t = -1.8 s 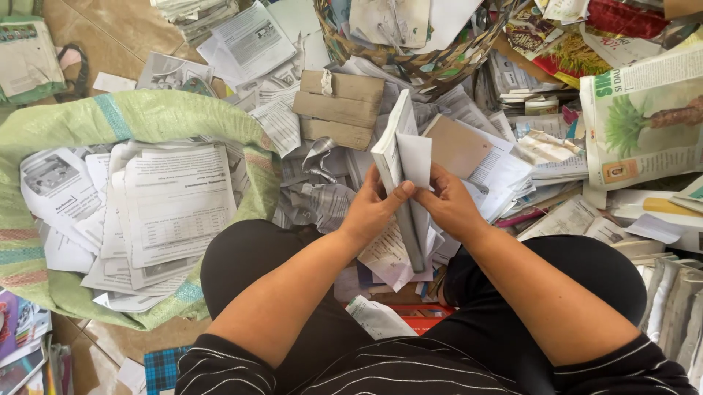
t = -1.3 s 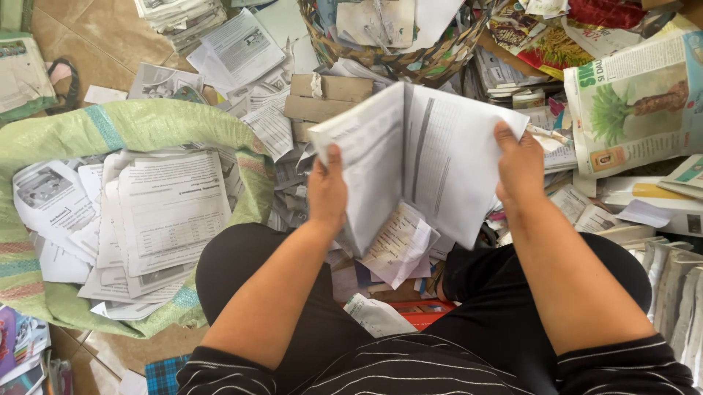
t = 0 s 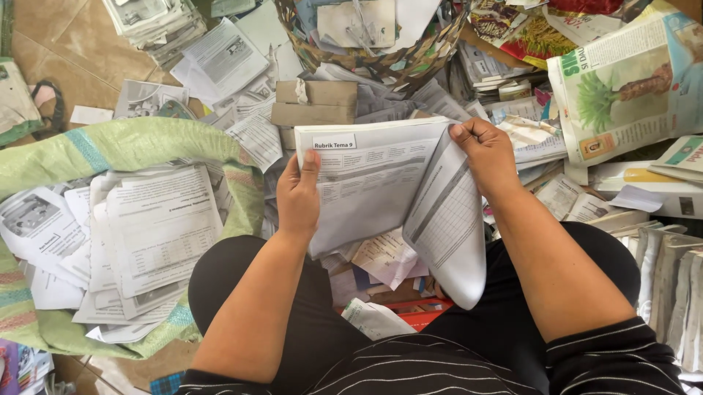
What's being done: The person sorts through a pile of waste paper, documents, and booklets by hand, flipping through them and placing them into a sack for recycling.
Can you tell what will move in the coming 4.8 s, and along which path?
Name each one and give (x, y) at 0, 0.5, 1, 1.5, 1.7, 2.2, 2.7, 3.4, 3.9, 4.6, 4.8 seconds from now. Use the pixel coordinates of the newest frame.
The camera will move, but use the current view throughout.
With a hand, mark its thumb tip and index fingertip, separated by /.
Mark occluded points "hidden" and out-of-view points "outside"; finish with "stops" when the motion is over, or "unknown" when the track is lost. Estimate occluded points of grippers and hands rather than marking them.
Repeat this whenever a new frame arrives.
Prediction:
black-and-white school workbook: (368, 181) (310, 145) (217, 126) (375, 207) (385, 217) (360, 189) (366, 187) (390, 166) (393, 168) (392, 168) (396, 158)
white page with printed table: (450, 219) (411, 179) (483, 118) (414, 59) (305, 88) (303, 87) (257, 115) stops
left hand: (309, 155)/(321, 148) (242, 144)/(257, 131) (152, 161)/(167, 147) (333, 176)/(339, 176) (363, 187)/(370, 186) (364, 185)/(369, 190) (349, 163)/(353, 163) (395, 181)/(397, 164) (395, 182)/(396, 161) (392, 179)/(396, 172) (390, 179)/(393, 173)
right hand: (452, 128)/(453, 139) (450, 150)/(445, 146) (550, 118)/(556, 120) (446, 84)/(457, 84) (351, 110)/(349, 92) (343, 102)/(344, 89) (360, 147)/(363, 130) (397, 197)/(399, 154) (399, 199)/(399, 156) (398, 194)/(399, 157) (404, 177)/(409, 151)

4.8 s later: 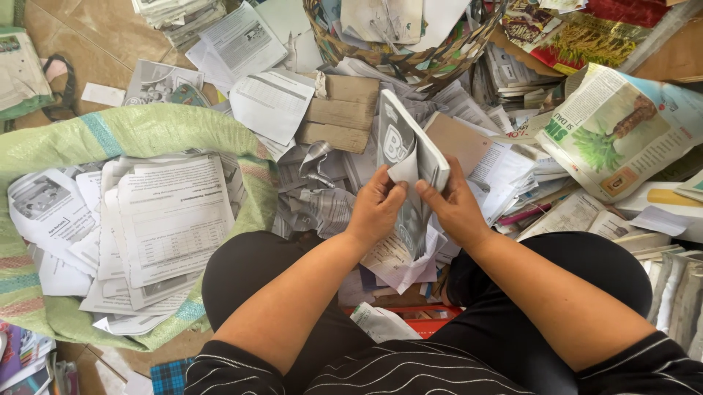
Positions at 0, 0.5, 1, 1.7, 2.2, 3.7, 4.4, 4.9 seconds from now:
black-and-white school workbook: (412, 165) (429, 181) (486, 156) (549, 131) (449, 167) (420, 169) (432, 176) (479, 165)
grey workbook cover sheet: hidden (354, 192) (348, 187) (244, 127) (273, 126) stops
white text pages: hidden hidden hidden hidden hidden hidden (370, 181) (352, 174)
left hand: (405, 185)/(408, 179) (313, 142)/(314, 143) (275, 148)/(276, 153) (215, 132)/(210, 131) (444, 179)/(430, 146) (415, 184)/(412, 159) (349, 140)/(358, 145) (292, 136)/(299, 142)
right hand: (420, 184)/(426, 157) (479, 138)/(480, 135) (564, 123)/(559, 120) (619, 116)/(627, 110) (487, 143)/(487, 135) (432, 175)/(427, 159) (490, 143)/(480, 140) (560, 119)/(552, 117)

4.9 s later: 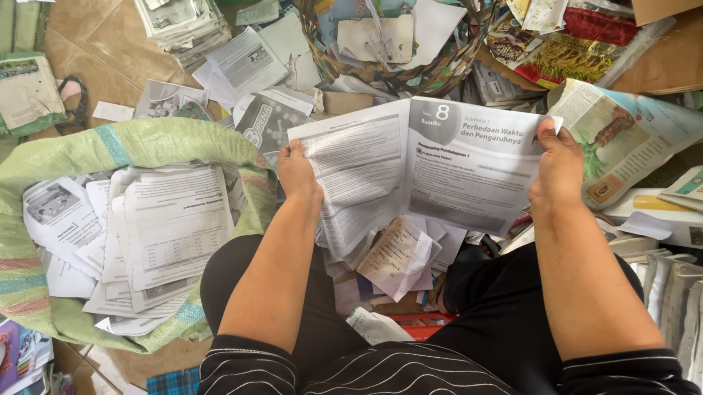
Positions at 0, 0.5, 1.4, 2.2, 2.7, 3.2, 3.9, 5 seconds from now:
black-and-white school workbook: (472, 165) (510, 130) (471, 170) (423, 155) (428, 157) (426, 159) (395, 177) (262, 143)
white text pages: (351, 176) (274, 165) (254, 85) (247, 118) stops
thin section of workbook pages: hidden hidden hidden hidden hidden hidden (458, 181) (556, 157)
left hand: (294, 140)/(301, 145) (195, 165)/(197, 160) (282, 124)/(277, 116) (447, 192)/(418, 149) (436, 187)/(427, 147) (437, 192)/(424, 157) (372, 162)/(368, 153) (215, 154)/(221, 142)
right hand: (547, 119)/(540, 118) (616, 119)/(607, 108) (516, 136)/(513, 137) (459, 155)/(454, 147) (438, 182)/(437, 153) (441, 170)/(434, 166) (501, 138)/(512, 123) (612, 128)/(632, 122)

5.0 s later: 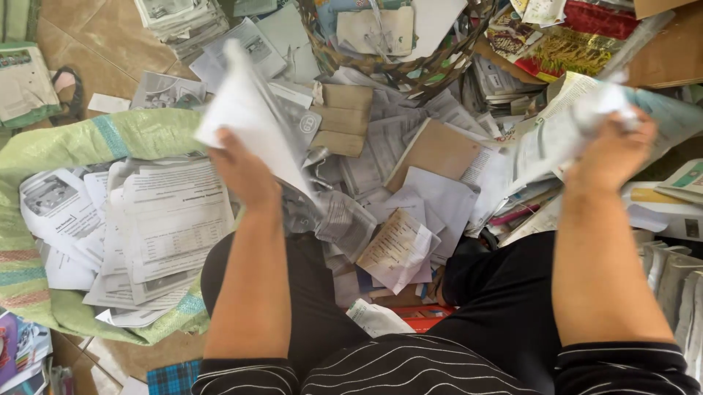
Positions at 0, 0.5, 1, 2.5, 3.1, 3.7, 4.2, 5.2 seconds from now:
black-and-white school workbook: (258, 126) (404, 163) (409, 155) (387, 152) (386, 153) (414, 191) (409, 182) (396, 156)
thin section of workbook pages: (555, 143) (504, 172) stops
left hand: (210, 137)/(217, 125) (394, 159)/(391, 155) (410, 172)/(401, 142) (287, 131)/(303, 126) (298, 128)/(312, 121) (408, 165)/(404, 141) (420, 179)/(404, 140) (288, 127)/(296, 127)
right hand: (612, 114)/(632, 107) (405, 178)/(404, 156) (411, 184)/(410, 160) (497, 123)/(493, 122) (504, 128)/(500, 118) (427, 158)/(418, 152) (425, 165)/(421, 154) (500, 120)/(502, 117)

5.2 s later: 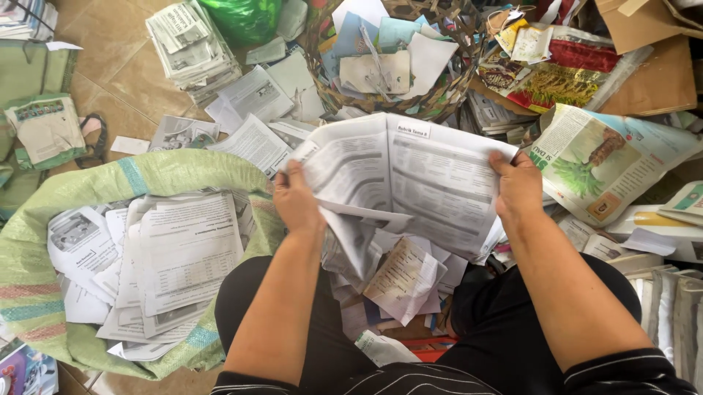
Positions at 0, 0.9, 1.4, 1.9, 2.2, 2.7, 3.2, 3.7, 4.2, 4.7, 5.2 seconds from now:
black-and-white school workbook: (395, 187) (397, 191) (413, 190) (406, 192) (407, 192) (407, 195) (412, 192) (412, 193) (412, 191) (377, 192) (318, 153)
curled printed pages: hidden hidden hidden hidden hidden hidden hidden hidden hidden (444, 189) (506, 152)
left hand: (293, 162)/(301, 162) (377, 179)/(372, 168) (411, 201)/(400, 174) (410, 200)/(402, 168) (416, 202)/(401, 167) (415, 201)/(405, 168) (418, 204)/(410, 172) (418, 205)/(410, 173) (408, 206)/(408, 176) (294, 157)/(300, 158) (238, 164)/(243, 155)
right hand: (492, 151)/(495, 148) (423, 184)/(426, 157) (434, 179)/(440, 153) (412, 192)/(415, 158) (417, 193)/(418, 158) (419, 191)/(418, 160) (418, 192)/(420, 162) (420, 192)/(419, 164) (424, 188)/(419, 169) (484, 162)/(477, 155) (568, 155)/(569, 146)

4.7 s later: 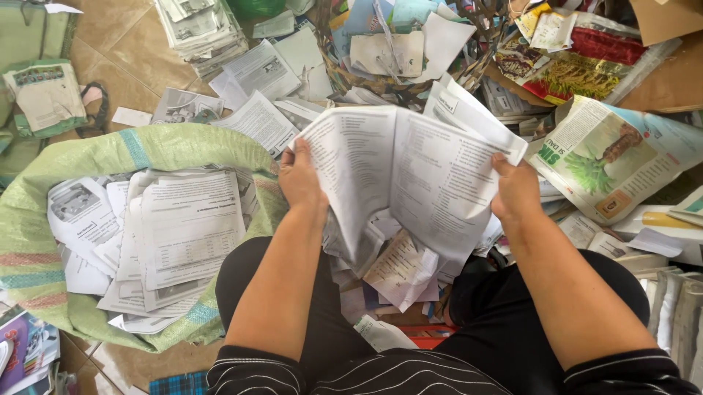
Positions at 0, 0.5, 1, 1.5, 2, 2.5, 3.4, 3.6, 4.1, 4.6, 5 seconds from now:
black-and-white school workbook: (384, 181) (325, 139) (403, 199) (360, 249) (407, 194) (434, 227) (433, 209) (434, 219) (430, 231) (429, 211) (422, 209)
curled printed pages: (453, 181) (518, 145) (497, 150) (315, 111) (317, 156) stops
left hand: (300, 142)/(306, 142) (243, 146)/(248, 138) (391, 176)/(390, 171) (426, 205)/(425, 204) (414, 193)/(412, 190) (421, 217)/(432, 195) (429, 228)/(438, 200) (426, 228)/(435, 201) (428, 229)/(435, 203) (424, 210)/(429, 195) (397, 195)/(402, 184)
right hand: (496, 154)/(490, 147) (585, 151)/(586, 141) (511, 121)/(515, 108) (310, 66)/(315, 60) (344, 94)/(350, 62) (437, 239)/(463, 184) (439, 237)/(445, 185) (440, 239)/(441, 191) (438, 246)/(434, 200) (433, 217)/(432, 191) (452, 182)/(442, 178)

